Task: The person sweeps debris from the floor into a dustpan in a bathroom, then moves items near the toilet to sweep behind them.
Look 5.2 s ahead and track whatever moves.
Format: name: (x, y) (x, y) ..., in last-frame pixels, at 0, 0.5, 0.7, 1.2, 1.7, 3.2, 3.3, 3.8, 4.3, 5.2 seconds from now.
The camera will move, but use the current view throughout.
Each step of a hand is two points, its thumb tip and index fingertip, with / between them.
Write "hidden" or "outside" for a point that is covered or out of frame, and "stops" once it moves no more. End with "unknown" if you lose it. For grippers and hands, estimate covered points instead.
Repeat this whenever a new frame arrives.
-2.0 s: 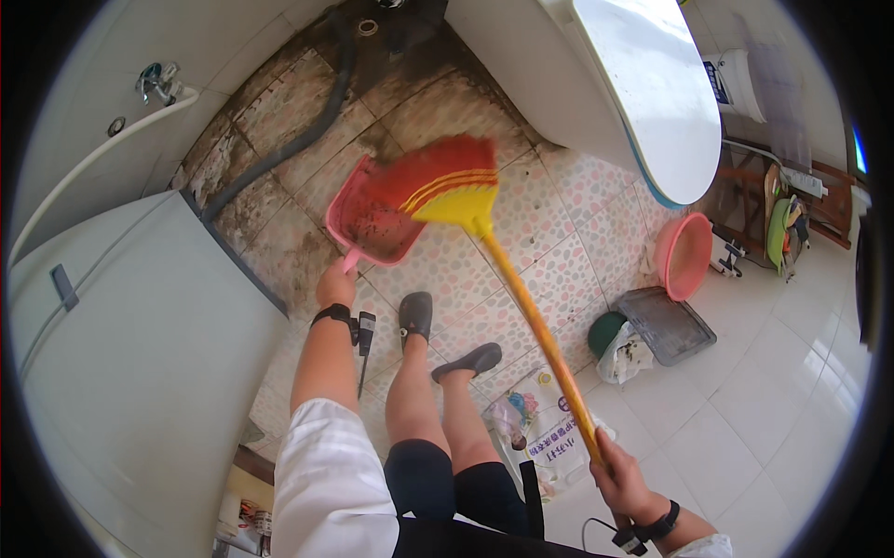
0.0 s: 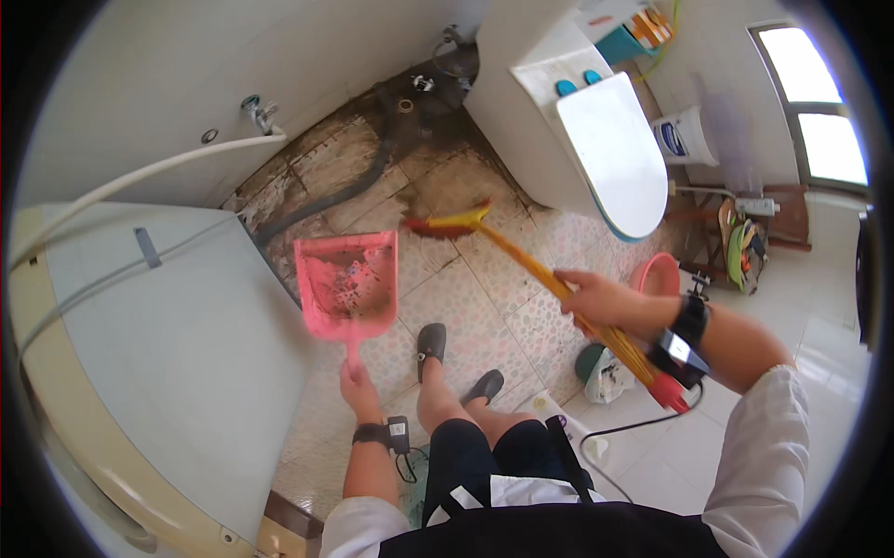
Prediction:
red and yellow broom: (531, 265) (551, 275) (560, 332) (552, 236) (555, 296) (591, 361) (608, 367) (645, 343) (635, 395) (585, 345)
pink dustpan: (348, 289) (348, 294) (353, 279) (364, 276) (362, 275) (345, 261) (354, 258) (416, 253) (451, 261) (362, 265)
left hand: (358, 365)/(349, 359) (355, 368)/(348, 361) (357, 356)/(351, 350) (365, 353)/(358, 347) (360, 354)/(356, 348) (330, 338)/(329, 333) (337, 335)/(335, 334) (380, 328)/(379, 329) (416, 333)/(414, 341) (335, 346)/(333, 348)
right hand: (567, 326)/(555, 298) (609, 381)/(607, 339) (617, 428)/(613, 389) (579, 305)/(574, 271) (593, 402)/(591, 368) (584, 424)/(577, 393) (596, 435)/(593, 408) (630, 352)/(628, 348) (629, 417)/(625, 417) (576, 347)/(569, 347)

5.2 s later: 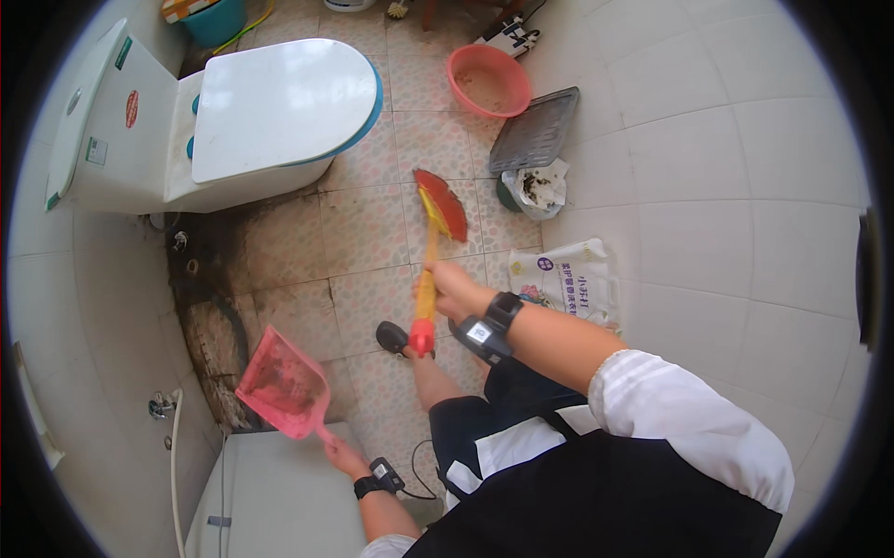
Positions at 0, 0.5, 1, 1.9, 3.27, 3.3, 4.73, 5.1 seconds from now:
red and yellow broom: (432, 251) (365, 307) (468, 235) (510, 229) (483, 256) (483, 260) (462, 253) (487, 266)
pink dustpan: (285, 385) (289, 405) (287, 391) (287, 373) (293, 382) (293, 382) (300, 379) (303, 381)
left hand: (332, 437)/(335, 437) (338, 449)/(338, 446) (334, 440)/(335, 436) (332, 431)/(334, 430) (339, 432)/(337, 430) (341, 431)/(339, 429) (353, 429)/(350, 425) (355, 429)/(355, 427)
right hand: (426, 264)/(421, 269) (395, 346)/(392, 337) (529, 293)/(521, 274) (542, 278)/(536, 275) (565, 328)/(553, 311) (570, 331)/(557, 312) (545, 304)/(535, 284) (544, 312)/(535, 301)

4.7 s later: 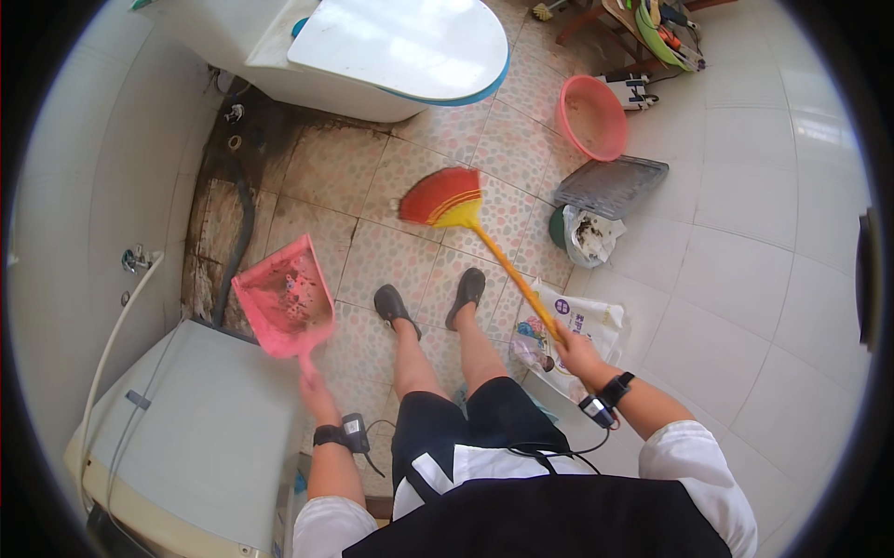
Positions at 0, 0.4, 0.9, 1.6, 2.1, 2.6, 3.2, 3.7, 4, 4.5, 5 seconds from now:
red and yellow broom: (503, 259) (521, 283) (407, 294) (422, 243) (407, 245) (399, 243) (406, 197) (398, 231) (404, 204) (381, 246) (400, 250)
pink dustpan: (285, 300) (287, 303) (275, 321) (282, 341) (292, 329) (302, 348) (320, 351) (327, 322) (323, 293) (308, 272) (308, 276)
left hand: (313, 373)/(311, 367) (315, 374)/(315, 371) (314, 384)/(312, 379) (324, 395)/(325, 391) (338, 386)/(336, 381) (357, 393)/(354, 390) (367, 393)/(363, 391) (354, 368)/(352, 366) (339, 336)/(338, 338) (318, 311)/(317, 315) (322, 315)/(320, 317)
right hand: (555, 344)/(554, 321) (552, 351)/(547, 337) (469, 369)/(463, 345) (531, 289)/(514, 264) (484, 307)/(477, 282) (505, 286)/(486, 261) (505, 233)/(490, 213) (507, 274)/(492, 249) (498, 278)/(490, 249) (468, 333)/(460, 301) (522, 348)/(512, 314)

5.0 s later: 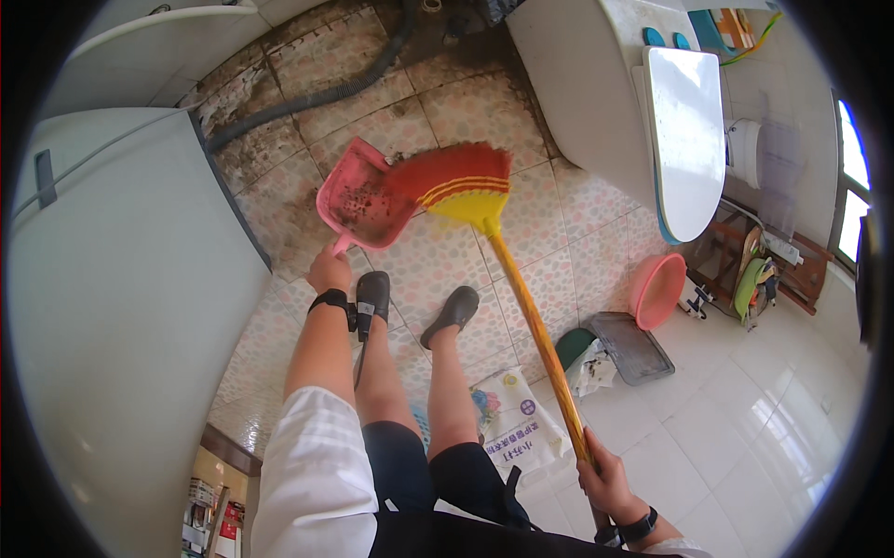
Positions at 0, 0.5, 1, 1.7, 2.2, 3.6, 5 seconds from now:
red and yellow broom: (520, 290) (511, 307) (558, 311) (562, 454) (585, 482) (581, 478) (714, 379)
pink dustpan: (363, 198) (362, 196) (372, 191) (577, 328) (674, 432) (657, 421) (717, 304)
left hand: (341, 251)/(334, 248) (342, 250)/(336, 247) (338, 259)/(333, 251) (493, 421)/(494, 400) (653, 458)/(659, 448) (634, 441)/(640, 433) (668, 477)/(647, 465)
right hand: (578, 467)/(583, 433) (584, 467)/(590, 434) (587, 480)/(594, 449) (526, 531)/(537, 499) (556, 529)/(562, 504) (561, 515)/(568, 487) (682, 453)/(677, 431)

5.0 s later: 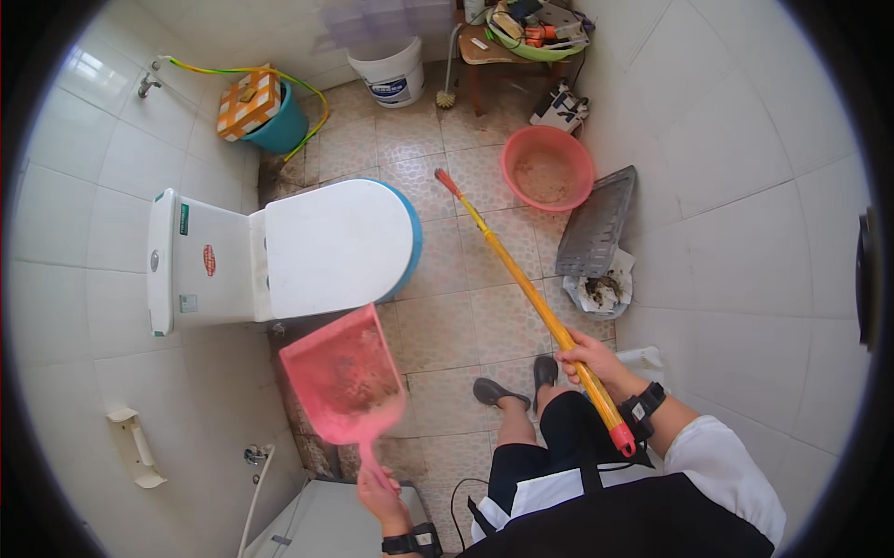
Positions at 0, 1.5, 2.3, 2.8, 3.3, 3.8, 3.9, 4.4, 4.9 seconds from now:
red and yellow broom: (514, 269) (401, 150) (346, 169) (336, 156) (317, 157) (303, 167) (303, 162) (316, 150) (296, 150)
pink dustpan: (345, 379) (361, 246) (373, 279) (357, 267) (343, 224) (325, 231) (330, 223) (349, 209) (349, 206)
left hand: (361, 468)/(375, 462) (368, 302)/(393, 300) (386, 340)/(412, 330) (373, 325)/(400, 316) (342, 275)/(364, 273) (332, 276)/(352, 271) (339, 267)/(359, 262) (383, 228)/(397, 224) (386, 216)/(401, 212)
right hand: (562, 353)/(554, 333) (494, 153)/(473, 146) (411, 169)/(394, 166) (410, 162)/(393, 155) (387, 148)/(372, 145) (363, 143)/(347, 143) (358, 140)/(343, 141) (373, 126)/(361, 126) (352, 133)/(342, 133)

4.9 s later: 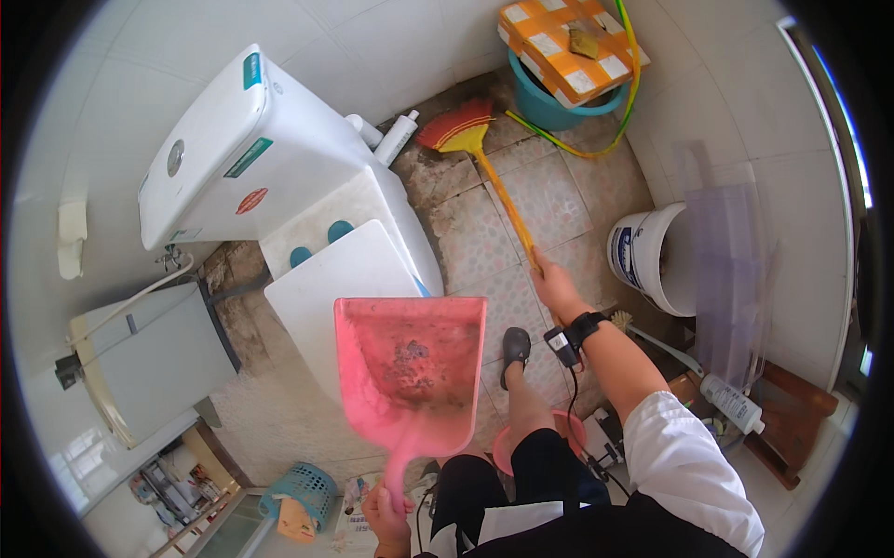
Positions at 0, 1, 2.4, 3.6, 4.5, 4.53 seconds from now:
red and yellow broom: (499, 187) (578, 198) (572, 259) stops
pink dustpan: (408, 377) (391, 362) (430, 284) (453, 238) (455, 230) (457, 230)
white bottle with green print: (395, 139) (395, 139) (395, 139) (395, 150) (470, 134) (488, 129)
left hand: (378, 489)/(395, 482) (380, 490)/(373, 485) (445, 402)/(429, 394) (472, 288)/(466, 286) (472, 288)/(467, 289) (471, 292)/(466, 293)
right hand: (536, 276)/(538, 252) (679, 258)/(680, 252) (481, 136)/(475, 129) (428, 131)/(415, 123) (474, 153)/(478, 138) (497, 155)/(501, 139)

